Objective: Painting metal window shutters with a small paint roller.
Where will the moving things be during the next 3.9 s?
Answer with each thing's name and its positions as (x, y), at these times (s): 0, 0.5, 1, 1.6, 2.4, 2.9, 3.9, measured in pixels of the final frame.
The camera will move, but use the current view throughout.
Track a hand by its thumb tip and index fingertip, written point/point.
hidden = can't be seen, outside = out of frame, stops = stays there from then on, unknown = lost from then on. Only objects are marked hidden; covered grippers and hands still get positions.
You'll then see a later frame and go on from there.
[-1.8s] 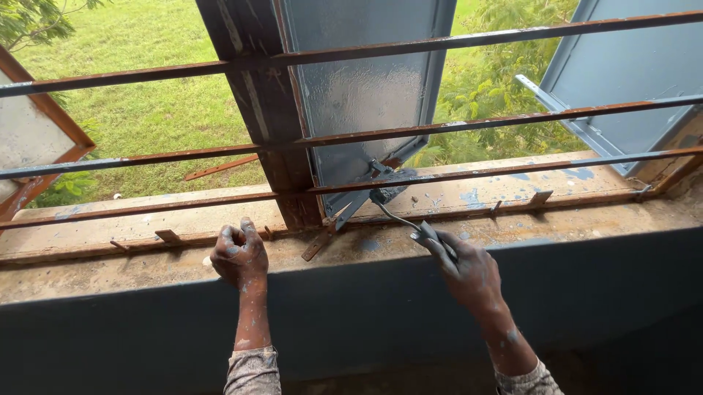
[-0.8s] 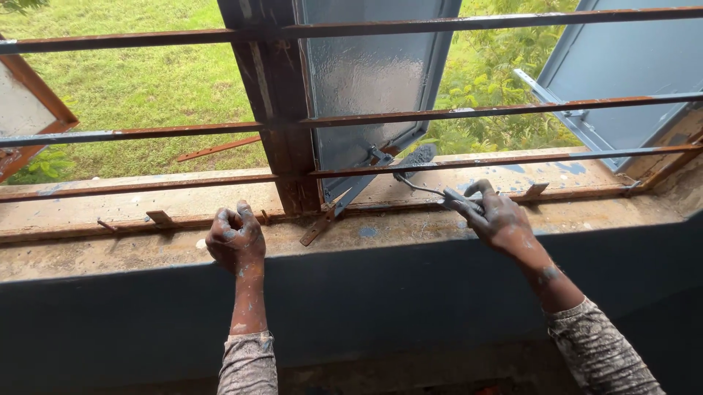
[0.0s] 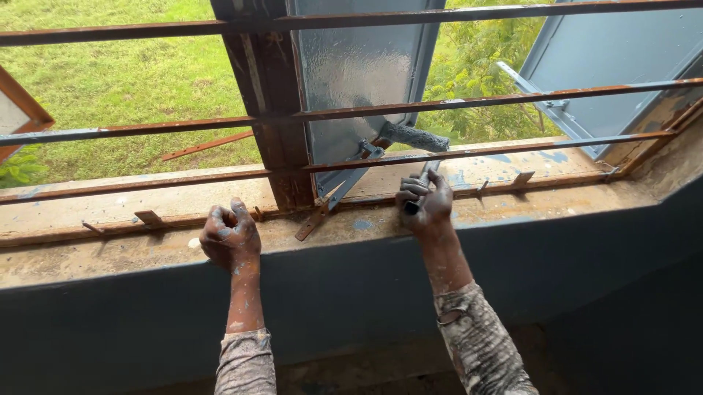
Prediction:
small paint roller: (431, 159) (440, 154) (440, 149) (438, 133) (431, 131) (431, 134) (430, 137)
right hand: (431, 172)/(421, 178) (446, 168)/(442, 179) (456, 157)/(449, 167) (454, 141)/(456, 157) (451, 139)/(450, 157) (452, 141)/(453, 160) (448, 142)/(454, 164)

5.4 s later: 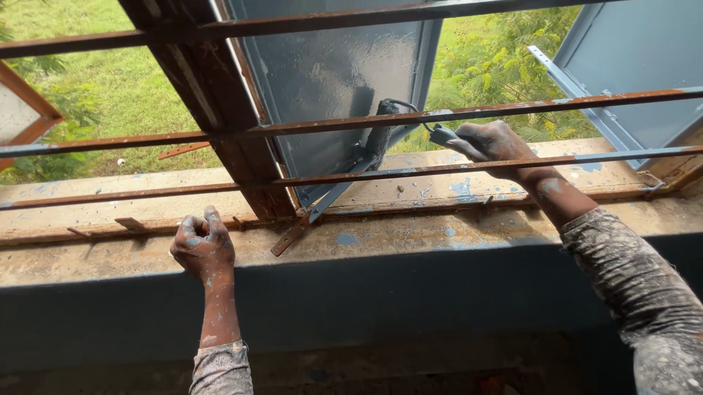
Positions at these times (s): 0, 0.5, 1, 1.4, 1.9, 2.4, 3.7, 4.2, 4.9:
small paint roller: (428, 127) (475, 107) (476, 106) (484, 103) (460, 116) (445, 116) (471, 105) (524, 119) (451, 234)
right hand: (455, 143)/(460, 142) (491, 129)/(506, 125) (488, 127)/(497, 146) (503, 130)/(510, 134) (484, 144)/(499, 144) (473, 145)/(488, 147) (487, 136)/(511, 143) (524, 149)/(524, 170) (471, 269)/(485, 259)

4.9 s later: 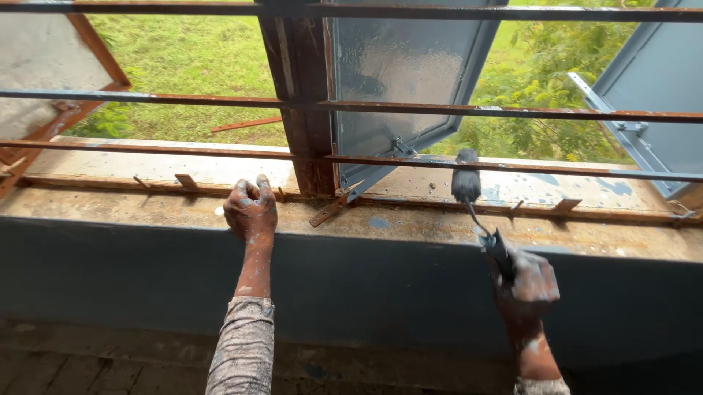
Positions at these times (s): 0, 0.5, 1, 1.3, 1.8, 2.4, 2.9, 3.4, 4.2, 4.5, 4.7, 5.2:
small paint roller: (478, 223) (448, 328) (469, 348) (477, 331) (480, 235) (472, 189) (448, 172) (433, 177) (442, 173) (440, 174) (453, 179) (462, 196)
left hand: (262, 178)/(259, 202) (268, 177)/(259, 204) (262, 175)/(250, 203) (253, 177)/(240, 206) (258, 181)/(246, 211) (257, 184)/(252, 207) (253, 186)/(251, 210) stops
right hand: (493, 256)/(509, 247) (431, 362)/(422, 356) (458, 370)/(442, 357) (474, 364)/(469, 348) (476, 273)/(465, 271) (493, 208)/(478, 215) (476, 185)/(463, 195) (457, 188)/(453, 201) (466, 184)/(455, 194) (465, 185)/(457, 198) (486, 200)/(477, 216) (477, 228)/(459, 226)

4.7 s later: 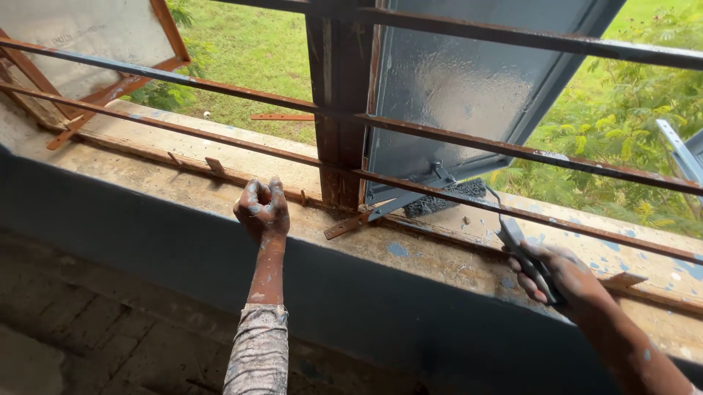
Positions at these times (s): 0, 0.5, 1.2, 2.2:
small paint roller: (499, 214) (506, 237) (503, 237) (424, 251)
right hand: (533, 246)/(518, 262) (516, 279)/(495, 270) (507, 277)/(490, 274) (430, 293)/(421, 308)

